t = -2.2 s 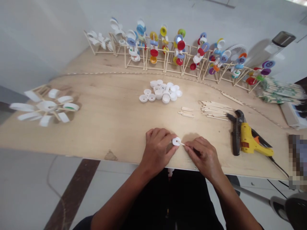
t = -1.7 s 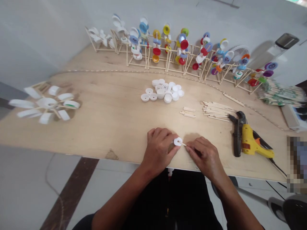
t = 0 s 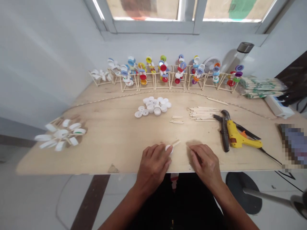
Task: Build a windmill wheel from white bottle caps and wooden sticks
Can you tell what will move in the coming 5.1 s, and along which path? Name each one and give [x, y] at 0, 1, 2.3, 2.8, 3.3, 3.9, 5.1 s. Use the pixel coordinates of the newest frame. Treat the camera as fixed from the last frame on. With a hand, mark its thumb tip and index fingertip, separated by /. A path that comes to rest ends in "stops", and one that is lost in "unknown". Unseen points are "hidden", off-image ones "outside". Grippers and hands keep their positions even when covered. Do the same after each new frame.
left hand: [167, 159]/[172, 149] [166, 160]/[173, 149] [164, 145]/[168, 146] [164, 151]/[168, 152] [161, 150]/[165, 151] [162, 151]/[165, 148] [167, 152]/[171, 146]
right hand: [193, 153]/[189, 150] [195, 154]/[189, 150] [186, 157]/[182, 153] [175, 153]/[175, 149] [171, 152]/[171, 148] [171, 152]/[170, 148] [180, 123]/[177, 120]

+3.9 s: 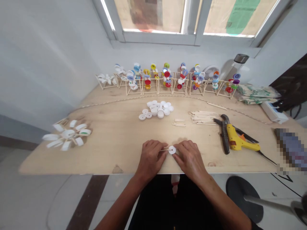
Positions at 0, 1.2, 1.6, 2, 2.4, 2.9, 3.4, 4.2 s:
right hand: [174, 152]/[173, 149] [182, 126]/[179, 123] [182, 128]/[179, 127] [182, 133]/[179, 130] [183, 129]/[182, 132] [185, 131]/[184, 133] [184, 129]/[183, 132] [183, 140]/[183, 143]

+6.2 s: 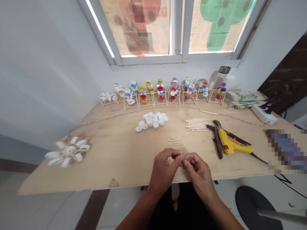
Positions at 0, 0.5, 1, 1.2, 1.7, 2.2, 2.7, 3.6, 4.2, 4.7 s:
short wooden stick: [182, 156] [174, 165] [175, 163] [174, 163] [176, 165] [183, 150] [181, 150] [178, 149] stops
short wooden stick: hidden hidden hidden hidden hidden hidden [179, 141] [180, 140] [166, 172] [167, 178]
left hand: [182, 156]/[183, 158] [172, 166]/[176, 165] [172, 162]/[176, 164] [172, 162]/[175, 166] [164, 168]/[168, 169] [131, 212]/[129, 225] [116, 214]/[121, 216] [130, 204]/[133, 211] [158, 181]/[163, 174] [166, 181]/[170, 180]
right hand: [184, 160]/[183, 163] [178, 172]/[174, 172] [178, 168]/[173, 169] [175, 168]/[173, 171] [177, 169]/[176, 172] [186, 152]/[185, 153] [184, 140]/[182, 140] [185, 140]/[185, 143] [175, 170]/[172, 174] [172, 177]/[170, 180]

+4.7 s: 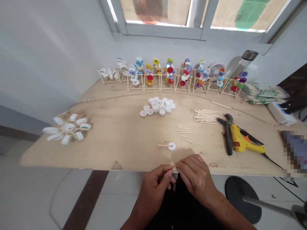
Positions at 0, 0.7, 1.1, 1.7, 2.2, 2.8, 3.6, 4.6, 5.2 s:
short wooden stick: [174, 169] [175, 167] [167, 169] [170, 168] [179, 176] [183, 173] [174, 168] [170, 157] [168, 156]
yellow hot glue gun: [239, 141] [239, 141] [239, 141] [239, 141] [239, 141] [239, 141] [239, 141] [249, 145] [199, 175]
left hand: [173, 172]/[176, 171] [174, 170]/[179, 171] [167, 171]/[172, 171] [168, 171]/[171, 169] [179, 179]/[181, 183] [184, 180]/[186, 180] [174, 170]/[173, 171] [170, 161]/[172, 157] [168, 161]/[170, 155]
right hand: [180, 169]/[176, 171] [182, 166]/[178, 170] [193, 158]/[189, 160] [187, 182]/[183, 181] [184, 177]/[179, 178] [190, 175]/[183, 173] [226, 166]/[222, 157] [243, 153]/[245, 143] [198, 182]/[194, 177]

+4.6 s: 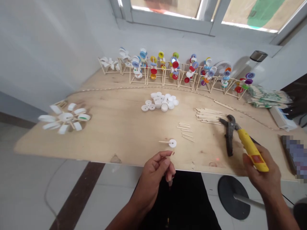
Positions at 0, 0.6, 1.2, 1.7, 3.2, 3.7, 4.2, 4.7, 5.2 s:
yellow hot glue gun: [250, 148] [199, 174] [196, 174] [196, 174] [196, 172] [197, 172] [198, 174] [198, 171] [205, 166]
right hand: [244, 155]/[246, 146] [198, 181]/[195, 176] [194, 179]/[194, 179] [192, 177]/[196, 180] [193, 177]/[197, 180] [193, 176]/[197, 179] [193, 178]/[196, 181] [195, 176]/[197, 177] [201, 171]/[203, 172]

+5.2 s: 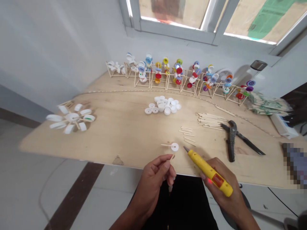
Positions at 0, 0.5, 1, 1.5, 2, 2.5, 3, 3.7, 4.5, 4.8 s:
short wooden stick: [172, 158] [171, 160] [177, 162] [177, 159] [178, 161] [186, 148] [180, 146] stops
yellow hot glue gun: [208, 171] [252, 155] [247, 146] [244, 148] stops
left hand: [172, 161]/[174, 157] [172, 164]/[173, 159] [178, 167]/[179, 161] [176, 162]/[176, 160] [177, 166]/[177, 169] [166, 153]/[170, 152] [169, 147]/[173, 146] stops
right hand: [203, 175]/[205, 177] [248, 161]/[250, 153] [246, 152]/[249, 148] [232, 168]/[228, 157] [178, 164]/[177, 166] [190, 151]/[189, 153] [185, 148]/[182, 149] stops

